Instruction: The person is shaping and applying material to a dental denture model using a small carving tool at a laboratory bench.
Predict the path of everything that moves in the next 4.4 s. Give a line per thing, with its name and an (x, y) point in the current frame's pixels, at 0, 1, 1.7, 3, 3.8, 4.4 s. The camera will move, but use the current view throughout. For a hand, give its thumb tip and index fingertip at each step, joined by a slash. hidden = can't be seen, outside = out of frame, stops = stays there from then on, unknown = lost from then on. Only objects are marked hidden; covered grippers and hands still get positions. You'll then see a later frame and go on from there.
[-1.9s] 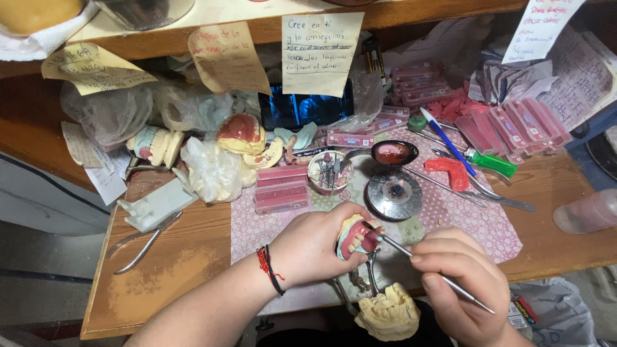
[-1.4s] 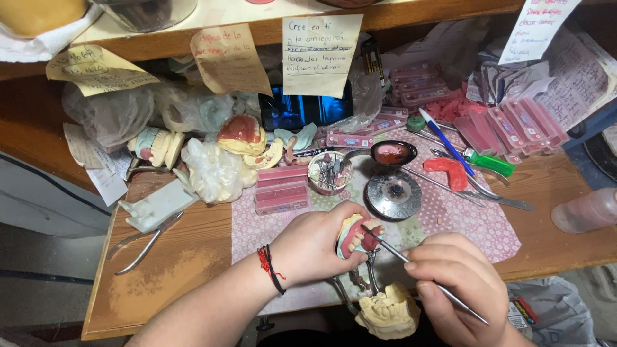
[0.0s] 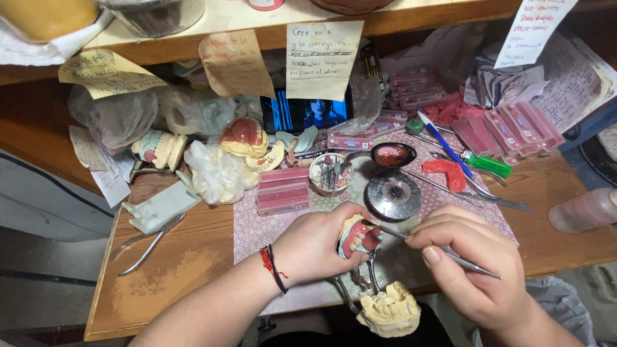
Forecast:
metal wax carving tool: (439, 251) (462, 236) (476, 182) (459, 210) (454, 210) (447, 211)
denture model on hinged articulator: (371, 274) (371, 274) (362, 263) stops
right hand: (430, 249)/(413, 247) (448, 235)/(434, 235) (470, 178)/(466, 174) (448, 217)/(447, 200) (451, 217)/(449, 203) (444, 219)/(454, 190)

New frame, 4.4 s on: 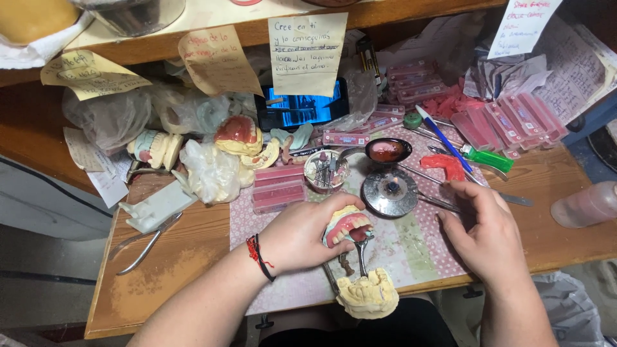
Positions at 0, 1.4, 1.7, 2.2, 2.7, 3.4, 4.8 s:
denture model on hinged articulator: (357, 261) (356, 261) (356, 261) (356, 263) (345, 272) stops
left hand: (350, 249)/(359, 208) (350, 248)/(359, 208) (350, 248)/(359, 209) (352, 250)/(363, 210) (346, 259)/(340, 215) (240, 230)/(248, 227) (369, 298)/(369, 290)
right hand: (444, 216)/(454, 185) (443, 214)/(456, 183) (444, 214)/(456, 183) (444, 214)/(457, 182) (435, 236)/(449, 213) (407, 247)/(412, 226) (376, 306)/(371, 286)

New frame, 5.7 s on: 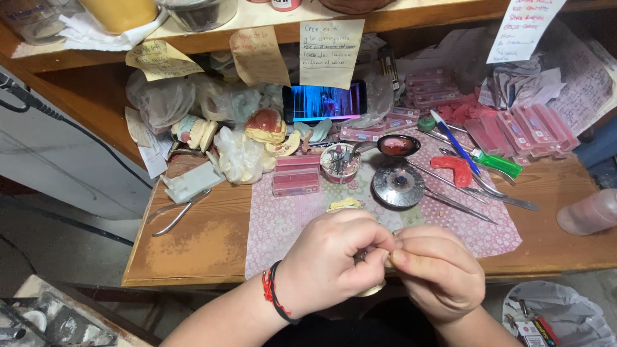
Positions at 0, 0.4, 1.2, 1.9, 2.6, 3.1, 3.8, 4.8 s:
denture model on hinged articulator: (355, 241) (355, 241) (355, 241) (355, 241) (355, 241) (349, 246) (351, 245) (352, 256)
left hand: (384, 250)/(387, 253) (336, 168)/(338, 182) (394, 139)/(388, 139) (341, 245)/(346, 234) (339, 263)/(337, 254) (330, 245)/(324, 242) (341, 232)/(337, 236) (341, 256)/(344, 253)
right hand: (393, 267)/(396, 255) (428, 228)/(435, 223) (436, 218)/(437, 211) (384, 246)/(380, 241) (380, 248)/(388, 243) (356, 233)/(354, 192) (358, 236)/(353, 207) (365, 247)/(357, 225)

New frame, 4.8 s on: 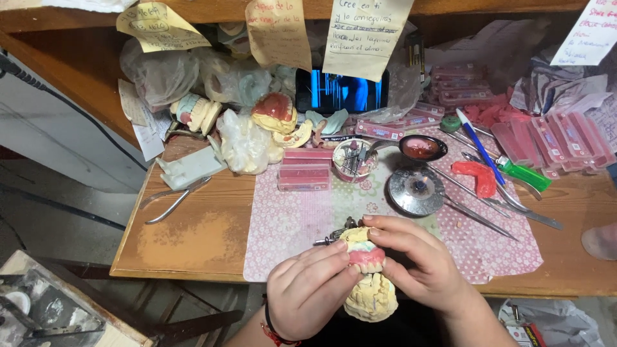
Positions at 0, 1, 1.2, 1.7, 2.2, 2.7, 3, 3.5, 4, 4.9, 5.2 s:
left hand: (355, 273)/(359, 270) (358, 268)/(356, 274) (359, 264)/(357, 273) (360, 273)/(358, 268) (358, 272)/(357, 272) (357, 264)/(354, 279) (358, 264)/(354, 277) (352, 266)/(361, 263) (359, 272)/(355, 257) (348, 293)/(325, 241) (362, 298)/(344, 230)
right hand: (380, 261)/(373, 235) (381, 261)/(374, 235) (380, 260)/(374, 236) (380, 260)/(373, 235) (379, 263)/(373, 236) (379, 262)/(373, 236) (379, 261)/(373, 236) (377, 263)/(372, 237) (377, 261)/(371, 235) (381, 266)/(365, 234) (389, 338)/(367, 231)

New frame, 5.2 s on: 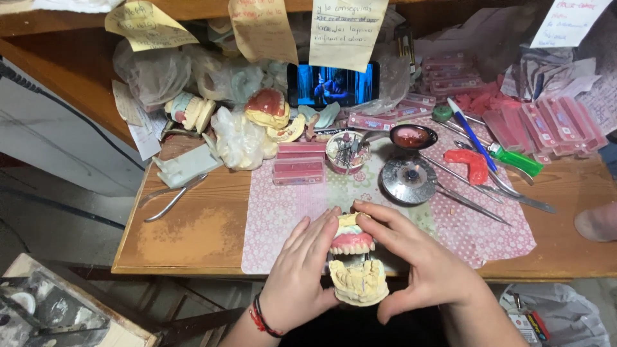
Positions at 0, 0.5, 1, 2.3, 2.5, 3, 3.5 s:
left hand: (358, 287)/(337, 221) (353, 276)/(341, 230) (355, 269)/(344, 227) (343, 243)/(346, 214) (343, 243)/(346, 214) (336, 240)/(343, 213) (330, 239)/(345, 213)
right hand: (383, 323)/(359, 220) (372, 308)/(360, 228) (372, 297)/(364, 229) (366, 287)/(359, 219) stops

